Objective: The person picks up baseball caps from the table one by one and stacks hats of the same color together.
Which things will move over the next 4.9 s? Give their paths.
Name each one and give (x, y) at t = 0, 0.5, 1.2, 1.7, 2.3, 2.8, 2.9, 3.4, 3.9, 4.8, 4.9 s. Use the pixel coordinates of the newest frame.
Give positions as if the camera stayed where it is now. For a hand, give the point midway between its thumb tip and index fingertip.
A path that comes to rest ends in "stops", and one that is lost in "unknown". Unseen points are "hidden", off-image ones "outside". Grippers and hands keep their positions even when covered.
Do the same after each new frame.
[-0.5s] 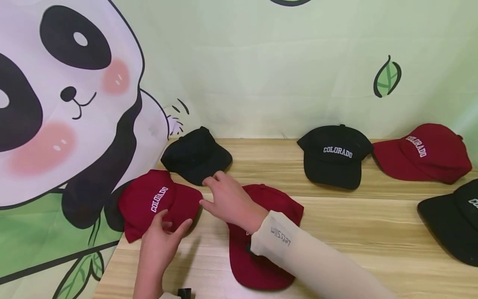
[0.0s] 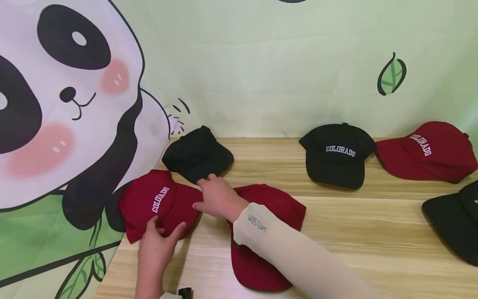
red Colorado baseball cap: (159, 203) (159, 204) (159, 201) (159, 201) (158, 199) (155, 198) (154, 196) (162, 189) (177, 187) (229, 190) (235, 191)
left hand: (172, 215) (163, 217) (153, 215) (147, 214) (142, 213) (143, 211) (145, 211) (151, 207) (165, 204) (206, 198) (211, 198)
right hand: (198, 192) (192, 192) (187, 195) (186, 200) (185, 199) (186, 193) (186, 194) (195, 185) (210, 181) (257, 190) (262, 191)

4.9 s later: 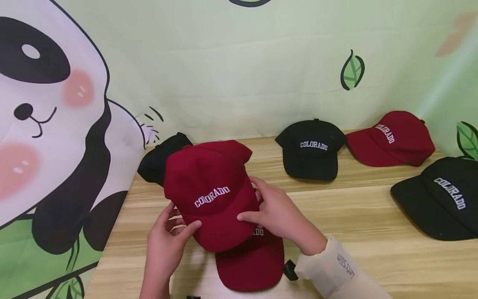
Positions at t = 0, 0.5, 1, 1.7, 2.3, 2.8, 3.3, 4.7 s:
red Colorado baseball cap: (211, 195) (233, 210) (244, 222) (247, 233) (247, 229) stops
left hand: (189, 205) (206, 212) (218, 219) (222, 232) (223, 228) (222, 228) (222, 228) (183, 175)
right hand: (239, 192) (257, 207) (266, 220) (266, 234) (267, 229) (267, 229) (267, 229) (218, 167)

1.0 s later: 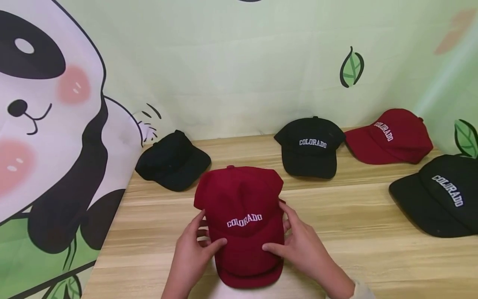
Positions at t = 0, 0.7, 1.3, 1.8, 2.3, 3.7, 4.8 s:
red Colorado baseball cap: (243, 220) (246, 231) (246, 227) stops
plain black baseball cap: (173, 160) (173, 160) (173, 160) (173, 160) (173, 160) (173, 160) (158, 153)
left hand: (216, 217) (221, 230) (222, 226) (221, 226) (221, 226) (181, 173) (171, 171)
right hand: (265, 218) (265, 232) (266, 227) (266, 227) (266, 227) (217, 165) (208, 157)

